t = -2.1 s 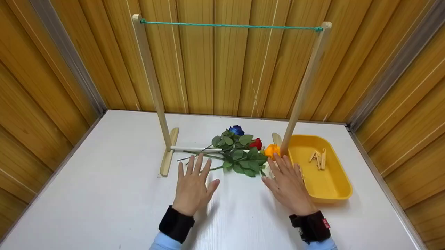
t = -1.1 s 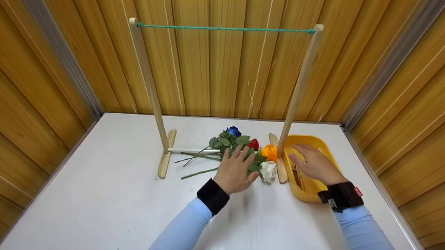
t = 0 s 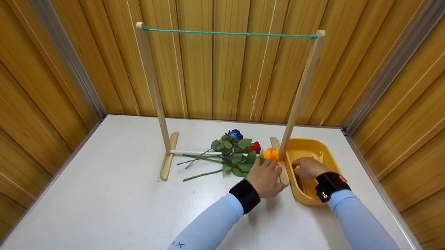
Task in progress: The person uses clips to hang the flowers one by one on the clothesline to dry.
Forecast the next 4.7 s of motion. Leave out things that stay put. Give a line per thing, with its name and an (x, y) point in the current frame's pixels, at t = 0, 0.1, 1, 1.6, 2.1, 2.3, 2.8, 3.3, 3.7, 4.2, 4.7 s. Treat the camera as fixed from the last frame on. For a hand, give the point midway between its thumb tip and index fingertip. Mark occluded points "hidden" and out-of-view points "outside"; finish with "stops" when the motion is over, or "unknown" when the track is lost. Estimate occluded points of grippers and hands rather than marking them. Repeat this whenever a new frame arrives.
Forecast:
large pink clip: (299, 181) (299, 181) (303, 158) (284, 156) (264, 167) (263, 172) (262, 170) (262, 165) (265, 164) stops
left hand: (288, 179) (289, 180) (291, 180) (274, 172) (264, 172) (262, 174) (258, 178) (258, 177) (234, 167) (214, 160) (212, 161)
right hand: (297, 173) (298, 175) (298, 164) (283, 157) (271, 170) (265, 176) (262, 173) (262, 169) (265, 167) stops

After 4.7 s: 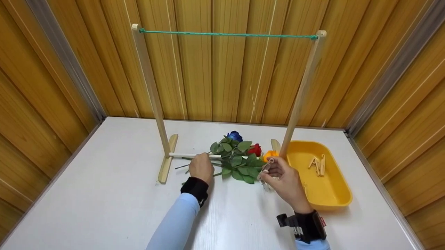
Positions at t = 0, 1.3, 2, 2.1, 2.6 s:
red rose with leafy stem: (231, 151) (224, 141) (227, 142) (228, 141) (235, 134)
left hand: (211, 164) (217, 130) (228, 127) (229, 127) (238, 116)
right hand: (267, 172) (268, 171) (268, 171) (269, 171) (274, 164)

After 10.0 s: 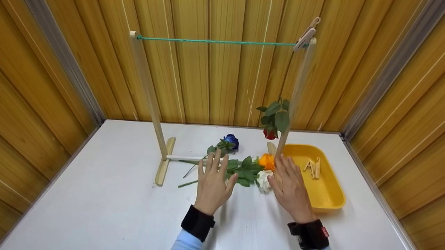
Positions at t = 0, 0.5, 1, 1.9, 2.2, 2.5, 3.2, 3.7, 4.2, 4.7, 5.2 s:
beige clip: hidden hidden (300, 194) (297, 185) (297, 182) (292, 166) (263, 170) (265, 173) (270, 170) (272, 168) (273, 168)
left hand: (235, 166) (250, 177) (269, 185) (281, 189) (277, 184) (273, 180) (265, 186) (262, 183) (219, 166) (204, 162) (203, 158)
right hand: (277, 169) (287, 170) (305, 170) (298, 193) (298, 179) (293, 165) (270, 173) (268, 177) (271, 175) stops

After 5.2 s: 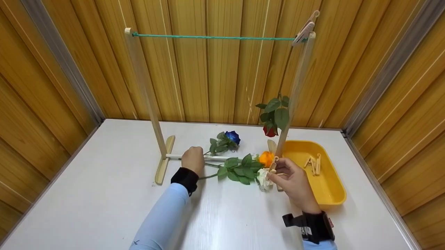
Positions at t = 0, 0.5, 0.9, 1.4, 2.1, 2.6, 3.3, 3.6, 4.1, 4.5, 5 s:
blue rose with leafy stem: (216, 147) (229, 148) (241, 167) (243, 191) (243, 194) (243, 195) (241, 194) (240, 187) (232, 177) (233, 169) (238, 144)
beige clip: (273, 165) (277, 165) (279, 163) (277, 163) (268, 167) (266, 167) (266, 167) (266, 167) (267, 167) (268, 167) (275, 155)
left hand: (202, 157) (208, 159) (218, 172) (218, 191) (219, 192) (230, 197) (232, 194) (233, 187) (232, 174) (232, 162) (242, 135)
right hand: (273, 172) (277, 171) (281, 169) (279, 169) (269, 173) (267, 174) (267, 174) (267, 174) (268, 173) (270, 173) (277, 161)

